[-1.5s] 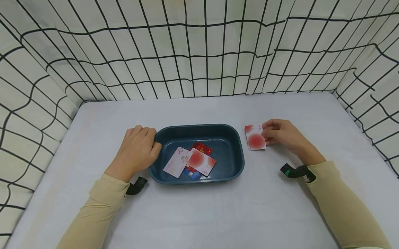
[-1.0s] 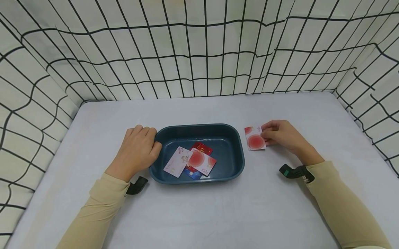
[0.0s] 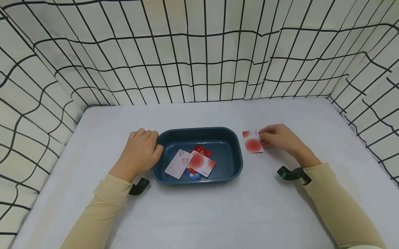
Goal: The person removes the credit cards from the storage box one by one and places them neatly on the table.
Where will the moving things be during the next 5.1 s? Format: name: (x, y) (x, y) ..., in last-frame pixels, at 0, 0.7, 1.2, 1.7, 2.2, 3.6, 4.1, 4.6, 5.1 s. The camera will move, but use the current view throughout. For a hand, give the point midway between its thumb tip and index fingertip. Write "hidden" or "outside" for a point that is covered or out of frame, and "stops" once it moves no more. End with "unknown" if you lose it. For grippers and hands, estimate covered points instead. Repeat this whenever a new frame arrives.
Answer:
right hand: (251, 135) (251, 131) (244, 124) (232, 129) (219, 135) (201, 146) (195, 151) (193, 152) (191, 156)

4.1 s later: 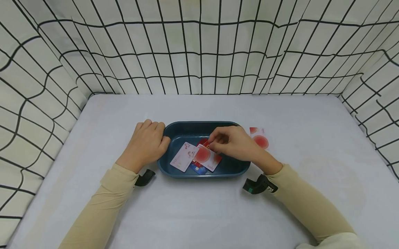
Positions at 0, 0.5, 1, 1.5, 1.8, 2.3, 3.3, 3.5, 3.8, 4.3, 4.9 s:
right hand: (203, 145) (201, 146) (198, 150) (197, 151) (194, 153) (195, 153) (194, 157) (194, 156) (195, 156) (196, 153) (195, 151)

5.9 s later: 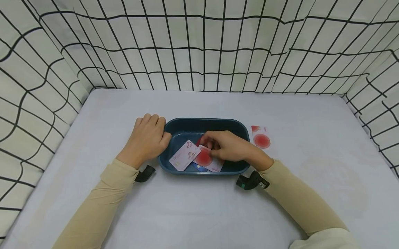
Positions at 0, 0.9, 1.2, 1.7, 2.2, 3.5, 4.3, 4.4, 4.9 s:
white card with red circle: (209, 158) (210, 159) (211, 158) (211, 158) (211, 157) (209, 153) (204, 150) stops
right hand: (197, 149) (197, 151) (199, 149) (199, 147) (199, 146) (201, 140) stops

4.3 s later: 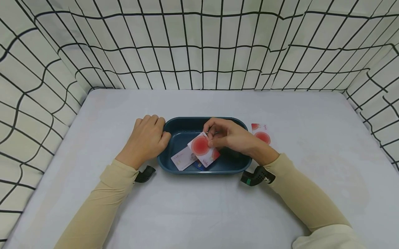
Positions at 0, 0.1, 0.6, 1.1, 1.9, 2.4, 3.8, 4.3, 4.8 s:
white card with red circle: (204, 149) (204, 149) (204, 149) (203, 145) (203, 142) (207, 138) (240, 124) (252, 122) (262, 121)
right hand: (199, 137) (200, 137) (200, 137) (202, 134) (204, 132) (207, 127) (241, 115) (254, 114) (263, 112)

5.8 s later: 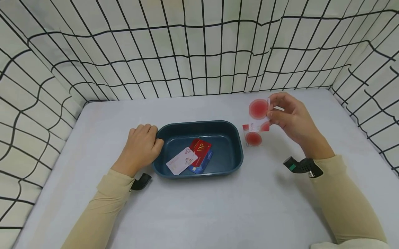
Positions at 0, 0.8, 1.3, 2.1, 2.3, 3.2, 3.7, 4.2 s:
white card with red circle: (259, 116) (264, 116) (266, 120) (269, 128) (269, 130) (271, 132) stops
right hand: (260, 106) (263, 106) (264, 112) (265, 121) (266, 122) (267, 124) stops

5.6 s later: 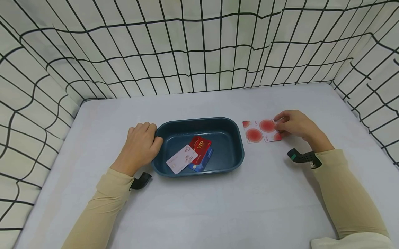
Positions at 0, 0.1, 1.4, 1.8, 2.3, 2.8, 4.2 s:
right hand: (266, 124) (266, 124) (252, 121) (237, 117) (218, 113) (200, 112) (170, 133)

